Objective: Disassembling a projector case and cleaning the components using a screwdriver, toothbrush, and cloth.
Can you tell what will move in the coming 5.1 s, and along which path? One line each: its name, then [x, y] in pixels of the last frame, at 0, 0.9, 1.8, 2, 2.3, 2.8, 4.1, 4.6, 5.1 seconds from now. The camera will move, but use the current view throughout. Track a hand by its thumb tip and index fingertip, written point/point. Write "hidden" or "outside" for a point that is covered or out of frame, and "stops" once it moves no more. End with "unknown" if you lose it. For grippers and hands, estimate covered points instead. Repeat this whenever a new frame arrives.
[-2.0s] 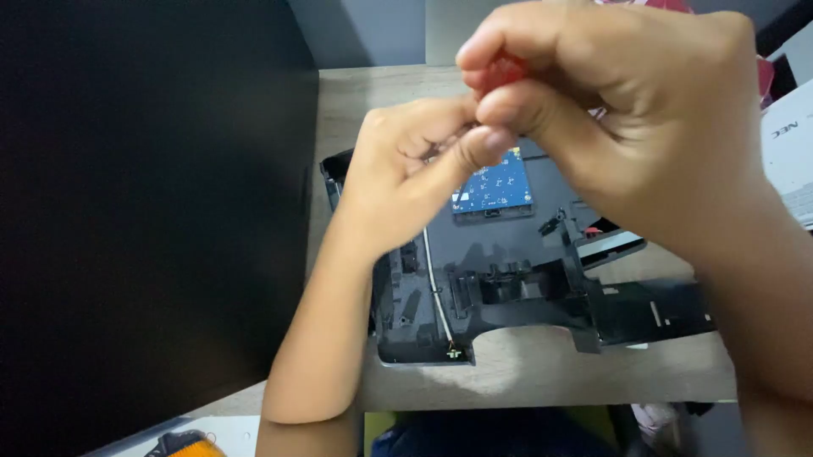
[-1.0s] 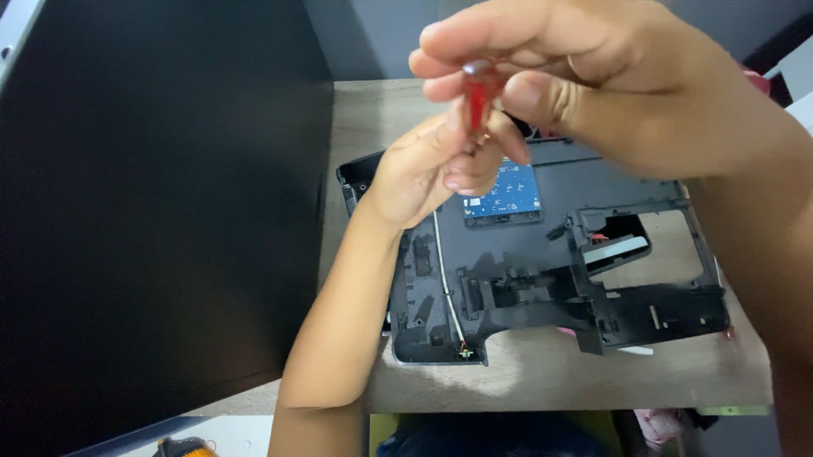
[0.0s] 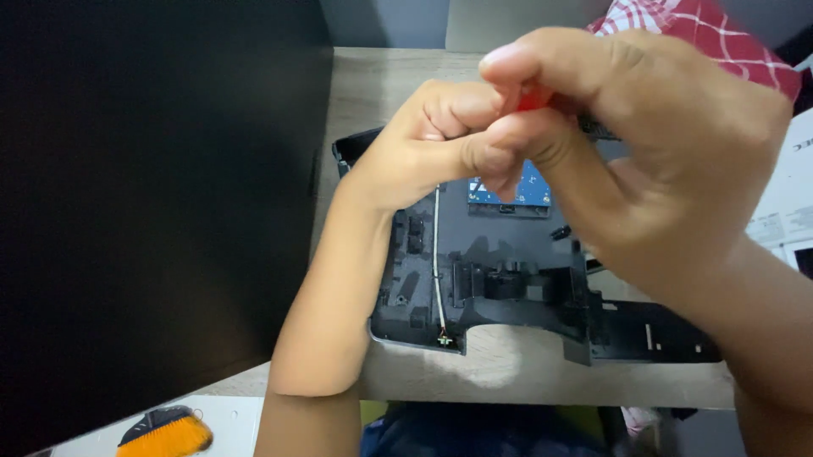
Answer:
red-handled screwdriver: [530, 99] outside [745, 265] [795, 322] stops
black InFocus projector top cover: [521, 241] [521, 241] [521, 241] [521, 241] [532, 237] [529, 225] hidden [681, 147] [501, 261]
left hand: [506, 157]/[501, 176] [414, 283]/[406, 231] [376, 292]/[375, 260] [375, 294]/[377, 262] [377, 298]/[379, 258] [378, 307]/[386, 261] [398, 310]/[394, 271] [426, 286]/[438, 218] [395, 252]/[441, 231]
right hand: [504, 90]/[505, 60] outside [707, 321]/[691, 287] [715, 294]/[709, 277] [728, 279]/[676, 257] [707, 272]/[648, 266] unknown

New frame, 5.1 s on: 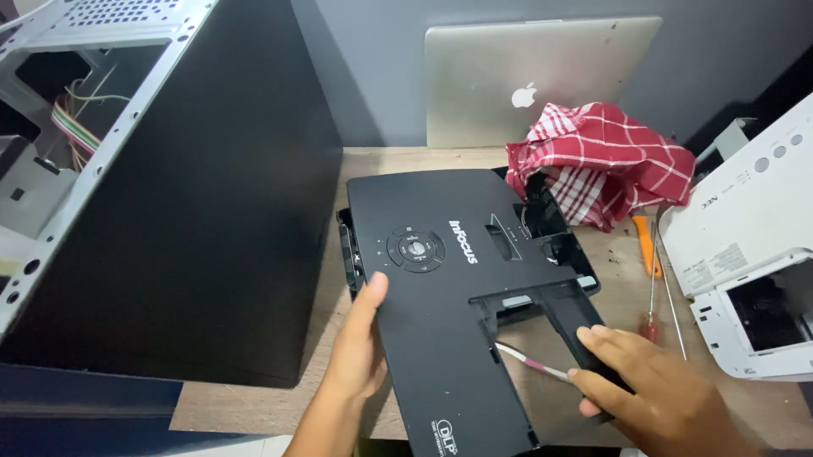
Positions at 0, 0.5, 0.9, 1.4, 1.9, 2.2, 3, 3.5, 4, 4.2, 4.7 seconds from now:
black InFocus projector top cover: [464, 292] [468, 293] [460, 230] [541, 159] [453, 244] [444, 258] [437, 256] [472, 222] [460, 224] [452, 227] [450, 239]
red and white checkered cloth: [600, 159] [600, 159] [600, 159] [600, 159] [600, 159] [629, 142] [643, 137] [627, 148] stops
left hand: [375, 277]/[413, 267] [406, 324]/[398, 274] [457, 332]/[417, 278] [359, 267]/[346, 225] [326, 282]/[342, 279] [312, 298]/[321, 283] [326, 299]/[324, 282] [342, 247]/[358, 243] [321, 237]/[327, 217] [315, 239]/[323, 221] [327, 241]/[332, 233]
right hand: [587, 395]/[573, 378] [597, 388]/[604, 354] [637, 309]/[596, 279] [729, 178]/[694, 163] [604, 157]/[563, 151] [575, 167]/[587, 117] [610, 146]/[612, 132] [603, 155]/[588, 134] [578, 176]/[567, 149] [564, 179]/[557, 151] [545, 198]/[546, 167]

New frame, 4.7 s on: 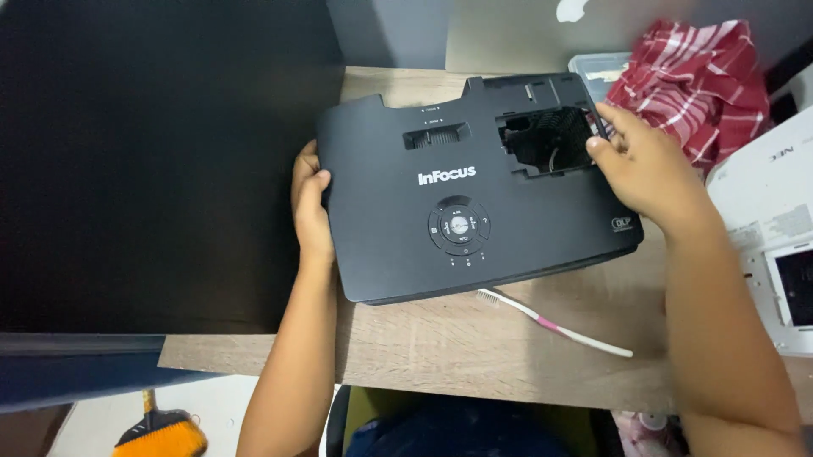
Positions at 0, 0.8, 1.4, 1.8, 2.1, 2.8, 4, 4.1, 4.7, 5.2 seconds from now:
black InFocus projector top cover: [473, 188] [484, 190] [483, 193] [484, 194] [480, 198] [479, 198] [483, 199] [492, 198] [486, 199] [485, 198]
black projector body: [540, 146] [540, 146] [540, 146] [540, 146] [540, 146] [549, 154] [584, 136] stops
left hand: [326, 182]/[332, 173] [337, 174]/[333, 189] [336, 177]/[334, 193] [336, 178]/[337, 193] [336, 175]/[328, 155] [374, 172]/[337, 144] [434, 232]/[402, 178] [437, 231]/[398, 172] [442, 229]/[391, 164] [442, 227]/[392, 162]
right hand: [596, 142]/[600, 102] [614, 138]/[608, 101] [607, 146]/[601, 109] [610, 143]/[601, 112] [609, 143]/[600, 114] [589, 126]/[599, 110] [513, 190]/[505, 137] [547, 155]/[560, 98] [572, 145]/[580, 107] [579, 247]/[577, 198]

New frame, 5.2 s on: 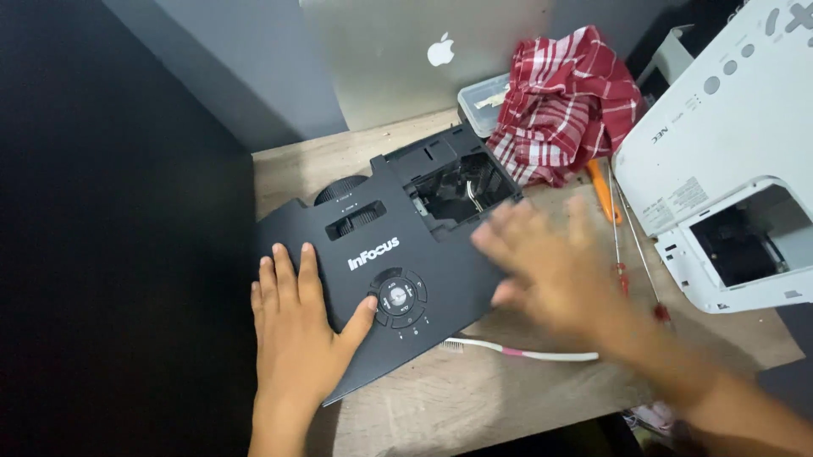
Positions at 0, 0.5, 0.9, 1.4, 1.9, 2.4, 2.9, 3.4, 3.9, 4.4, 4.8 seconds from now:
black projector body: [460, 197] [460, 197] [460, 197] [460, 197] [460, 197] [460, 197] [435, 217] [443, 211] [440, 212] [437, 223] [417, 368]
red and white checkered cloth: [565, 107] [547, 103] [550, 163] [556, 187] [537, 214] [584, 119] [558, 158] stops
white and pink toothbrush: [517, 353] [517, 353] [517, 353] [517, 353] [517, 353] [517, 353] [517, 353] [503, 350] [647, 320] [585, 231] [614, 250]
left hand: [370, 299]/[303, 249] [368, 297]/[309, 247] [371, 297]/[312, 247] [364, 299]/[312, 250] [355, 296]/[314, 248] [325, 301]/[301, 255] [272, 319]/[299, 296] [279, 316]/[291, 293] [275, 332]/[280, 301] [294, 380]/[271, 338] [243, 368]/[302, 375]
right hand: [498, 283]/[486, 232] [564, 107]/[568, 107] [503, 219]/[510, 231] [471, 240]/[491, 249] [426, 286]/[444, 295] [654, 46]/[658, 13] [485, 255]/[491, 195] [520, 347]/[525, 331] [662, 333]/[645, 317] [560, 250]/[565, 218] [561, 268]/[561, 206]

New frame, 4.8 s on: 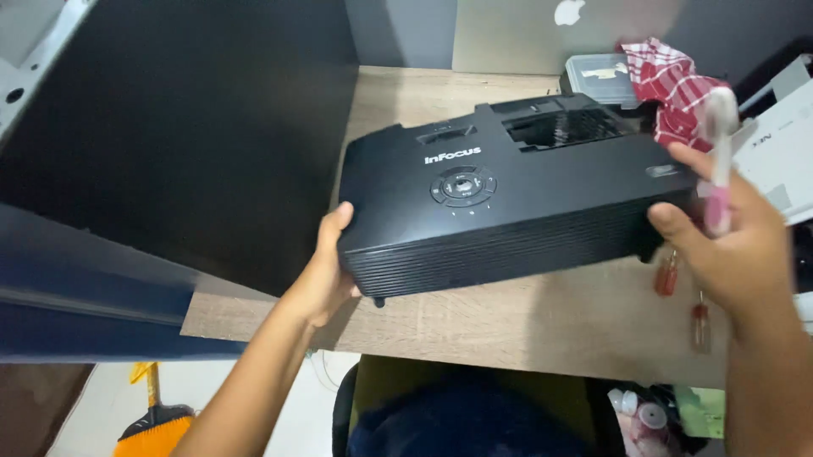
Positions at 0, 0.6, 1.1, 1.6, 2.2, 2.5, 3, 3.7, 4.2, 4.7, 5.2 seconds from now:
black InFocus projector top cover: [502, 168] [500, 181] [497, 167] [496, 196] [534, 202] [538, 188] [544, 206] [547, 158] [528, 148] [526, 185] [537, 151]
black projector body: [508, 241] [518, 255] [512, 240] [509, 276] [533, 294] [533, 274] [543, 278] [545, 222] [536, 224] [527, 247] [541, 214]
white and pink toothbrush: [719, 197] [694, 201] [527, 307] [689, 162] [729, 187] [727, 183] [746, 173] [784, 195] [756, 179] [767, 218] [805, 175]
left hand: [346, 211]/[379, 245] [372, 240]/[414, 257] [375, 224]/[416, 241] [358, 246]/[409, 264] [403, 300]/[371, 236] [439, 316]/[350, 200] [455, 321]/[365, 186] [418, 280]/[365, 155] [401, 253]/[364, 145] [409, 258]/[369, 156] [419, 273]/[364, 164]
right hand: [654, 209]/[670, 158] [660, 205]/[682, 159] [557, 328]/[543, 320] [653, 191]/[643, 189] [699, 217]/[680, 233] [697, 210]/[699, 237] [740, 206]/[710, 231] [748, 214]/[742, 210] [729, 169]/[729, 152] [705, 210]/[695, 235] [807, 213]/[741, 201]

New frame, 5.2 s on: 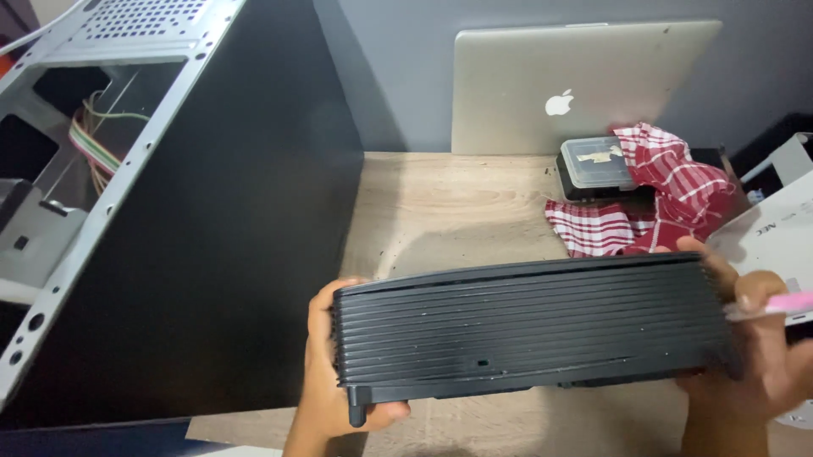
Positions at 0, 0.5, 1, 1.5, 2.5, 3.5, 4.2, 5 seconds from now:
black InFocus projector top cover: [518, 268] [493, 233] [461, 230] [430, 252] [491, 218] [494, 212] [490, 209] [501, 214]
black projector body: [527, 330] [514, 290] [488, 276] [463, 301] [500, 287] [510, 274] [513, 265] [519, 274]
white and pink toothbrush: [788, 302] [749, 225] outside [524, 170] [584, 160] [586, 298] [566, 346] [716, 166]
left hand: [402, 409]/[352, 283] [408, 378]/[341, 269] [424, 382]/[330, 302] [428, 393]/[325, 303] [458, 379]/[410, 259] [463, 375]/[410, 261] [472, 372]/[406, 263] [471, 385]/[410, 272]
right hand: [797, 339]/[731, 314] [717, 252]/[693, 246] outside/[798, 220] [529, 183]/[553, 205] [575, 187]/[561, 179] [638, 353]/[615, 299] [640, 385]/[574, 325] [762, 237]/[719, 178]

